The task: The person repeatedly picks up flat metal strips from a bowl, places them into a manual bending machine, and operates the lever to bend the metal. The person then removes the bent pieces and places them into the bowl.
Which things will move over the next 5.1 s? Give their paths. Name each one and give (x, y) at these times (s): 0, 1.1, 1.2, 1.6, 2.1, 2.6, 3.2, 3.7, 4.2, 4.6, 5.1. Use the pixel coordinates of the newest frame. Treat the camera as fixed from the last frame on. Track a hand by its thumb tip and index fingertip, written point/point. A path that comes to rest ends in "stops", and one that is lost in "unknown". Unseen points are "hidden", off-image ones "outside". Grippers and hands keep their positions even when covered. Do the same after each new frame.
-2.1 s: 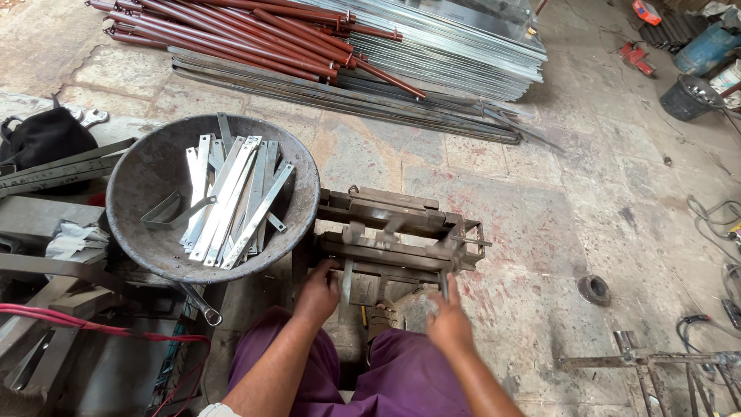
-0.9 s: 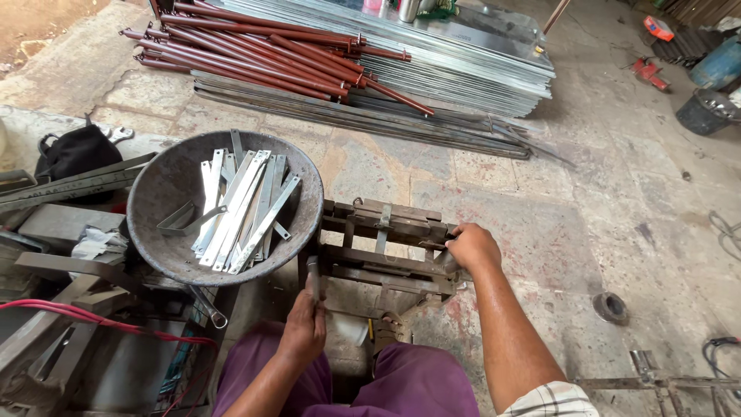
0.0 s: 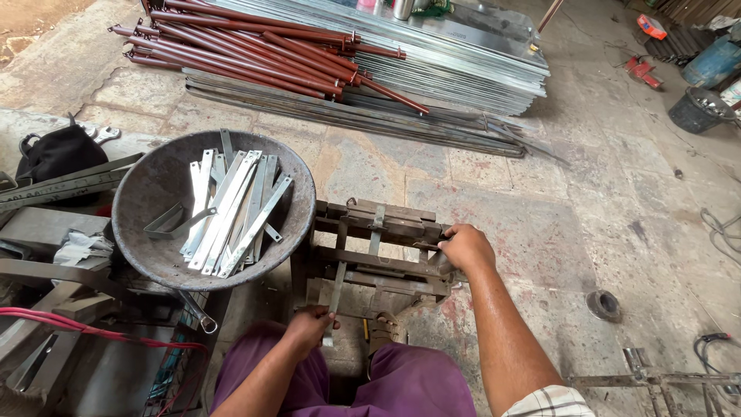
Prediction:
bending machine lever: (442, 254) (439, 253) (439, 254) (441, 265) (444, 282) (442, 255) stops
galvanized metal strip with holes: (336, 294) (346, 257) (345, 257) (346, 254) (347, 257) (348, 275) hidden hidden hidden hidden hidden
galvanized metal strip with holes: hidden hidden hidden hidden hidden hidden hidden (252, 199) (306, 260) (346, 305) (346, 278)
left hand: (334, 312)/(338, 312) (337, 278)/(336, 280) (337, 278)/(336, 280) (338, 278)/(337, 281) (344, 286)/(343, 273) (341, 299)/(343, 295) (422, 344)/(433, 324) (249, 240)/(250, 238) (298, 270)/(311, 262) (343, 330)/(345, 328) (343, 292)/(342, 292)
right hand: (440, 245)/(446, 237) (437, 245)/(444, 236) (437, 245)/(443, 237) (433, 287)/(438, 276) (440, 292)/(446, 284) (440, 247)/(446, 237) stops

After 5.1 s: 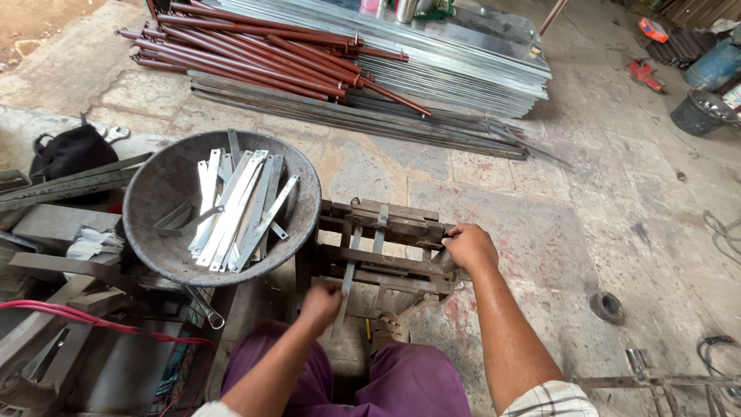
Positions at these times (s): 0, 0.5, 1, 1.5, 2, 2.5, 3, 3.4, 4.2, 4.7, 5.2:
bending machine lever: (446, 254) (443, 254) (442, 254) (442, 253) (447, 260) (444, 285) (446, 252) stops
galvanized metal strip with holes: (348, 276) (348, 270) (345, 274) (345, 275) (345, 274) (343, 292) (353, 277) (321, 281) (346, 294) (343, 270) (349, 257)
left hand: (345, 290)/(344, 289) (344, 288)/(346, 287) (342, 287)/(347, 285) (342, 288)/(347, 286) (342, 286)/(345, 284) (338, 296)/(346, 275) (353, 295)/(349, 292) (326, 306)/(329, 292) (345, 308)/(345, 313) (343, 286)/(344, 292) (345, 280)/(344, 279)
right hand: (445, 242)/(450, 236) (443, 243)/(448, 237) (442, 242)/(447, 236) (442, 242)/(447, 237) (439, 277)/(442, 274) (441, 304)/(439, 299) (449, 241)/(452, 235) stops

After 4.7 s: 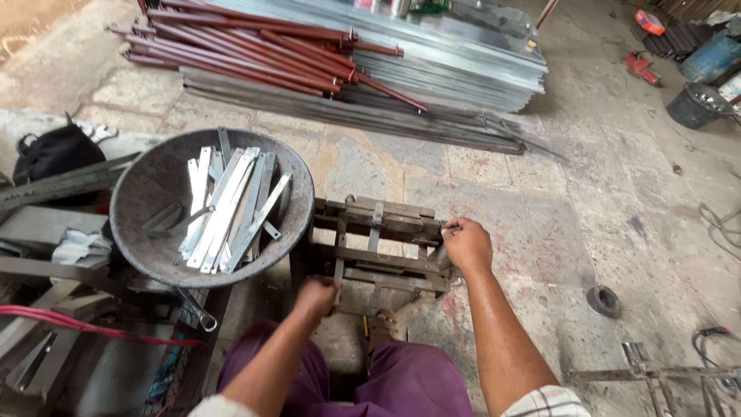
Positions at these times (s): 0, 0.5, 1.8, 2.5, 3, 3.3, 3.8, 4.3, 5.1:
bending machine lever: (441, 249) (442, 249) (440, 250) (445, 283) (441, 251) (440, 248) stops
galvanized metal strip with holes: (339, 266) (346, 254) (346, 251) (347, 265) (350, 254) (352, 267) (358, 291) hidden hidden
galvanized metal strip with holes: (259, 222) (259, 222) (259, 222) (259, 222) (259, 222) (259, 222) (259, 222) (259, 222) (333, 271)
left hand: (339, 283)/(341, 289) (342, 276)/(340, 276) (343, 270)/(340, 273) (341, 281)/(339, 270) (352, 277)/(350, 275) (346, 289)/(344, 284) (345, 296)/(343, 305) (392, 301)/(398, 287) (329, 293)/(327, 282)
right hand: (445, 231)/(448, 228) (445, 232)/(448, 228) (442, 238)/(443, 235) (431, 320)/(427, 310) (441, 237)/(444, 230) (440, 234)/(443, 226) stops

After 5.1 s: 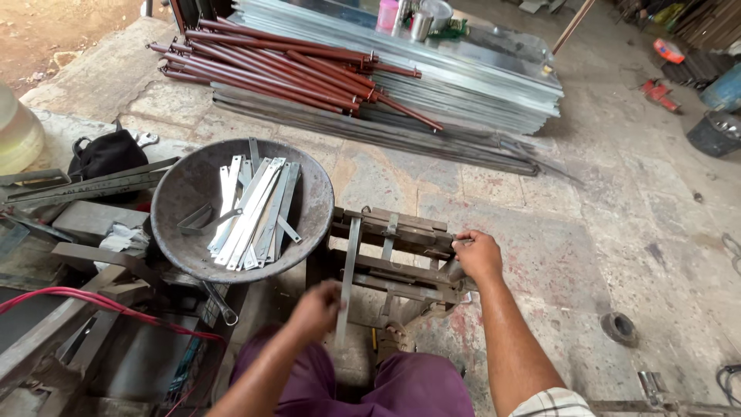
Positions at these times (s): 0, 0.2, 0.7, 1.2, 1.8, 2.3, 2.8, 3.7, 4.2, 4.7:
bending machine lever: (454, 261) (454, 263) (453, 262) (451, 263) (455, 277) (459, 279) (455, 261) stops
galvanized metal strip with holes: (347, 281) (349, 328) (354, 289) (356, 282) (354, 278) (356, 294) (356, 281) (356, 298) (360, 268) (357, 264)
left hand: (342, 303)/(341, 292) (347, 339)/(347, 333) (352, 302)/(350, 294) (354, 294)/(351, 288) (352, 289)/(349, 285) (352, 301)/(363, 277) (354, 296)/(346, 296) (355, 313)/(357, 319) (353, 290)/(355, 291) (353, 288)/(353, 288)
right hand: (455, 245)/(457, 241) (456, 246)/(459, 242) (455, 244)/(457, 241) (453, 246)/(456, 241) (444, 300)/(447, 290) (456, 292)/(457, 287) (458, 248)/(461, 244) stops

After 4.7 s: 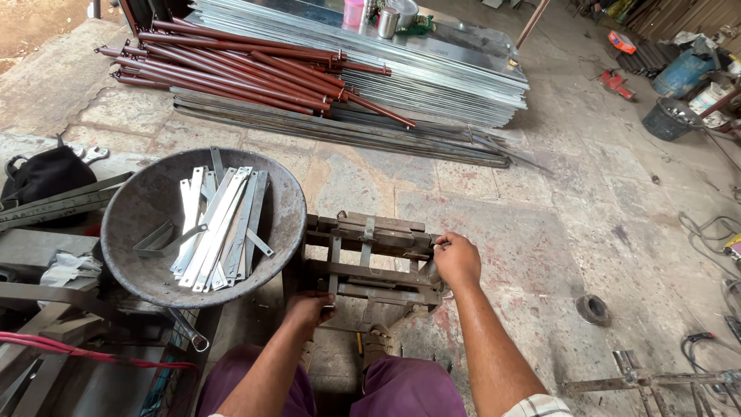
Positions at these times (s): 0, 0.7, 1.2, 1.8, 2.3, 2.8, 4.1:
bending machine lever: (433, 262) (432, 262) (431, 262) (435, 286) (443, 278) (433, 265) (434, 266)
galvanized metal strip with holes: (333, 271) (336, 276) (337, 269) (337, 263) (344, 271) (340, 291) hidden
left hand: (331, 296)/(331, 295) (332, 297)/(330, 298) (333, 292)/(331, 293) (331, 291)/(330, 296) (340, 300)/(338, 289) (331, 320)/(335, 313) (226, 252)/(227, 252)
right hand: (436, 247)/(437, 243) (436, 248)/(437, 244) (436, 247)/(437, 244) (426, 306)/(426, 303) (440, 297)/(438, 293) (431, 261)/(433, 252) (431, 256)/(434, 252)

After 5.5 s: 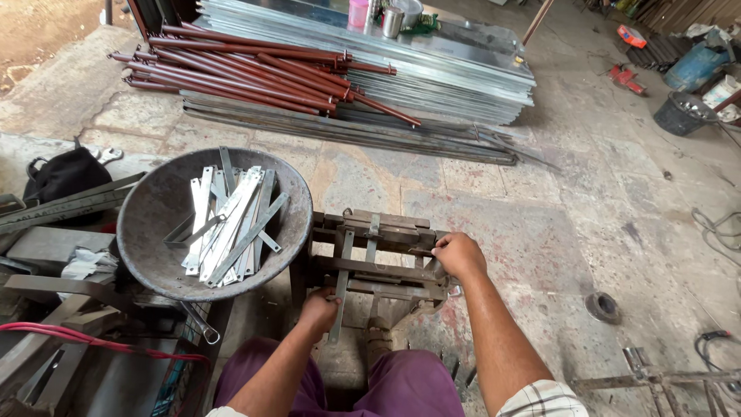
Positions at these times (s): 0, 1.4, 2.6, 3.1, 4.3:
bending machine lever: (437, 262) (440, 283) (438, 257) stops
galvanized metal strip with holes: (342, 286) (342, 298) (340, 304) (340, 300) (343, 267)
left hand: (340, 298)/(342, 293) (334, 305)/(342, 278) (340, 322)/(340, 327) (341, 314)/(341, 317) (339, 288)/(335, 288)
right hand: (434, 252)/(438, 248) (438, 298)/(438, 288) (438, 244)/(440, 240) stops

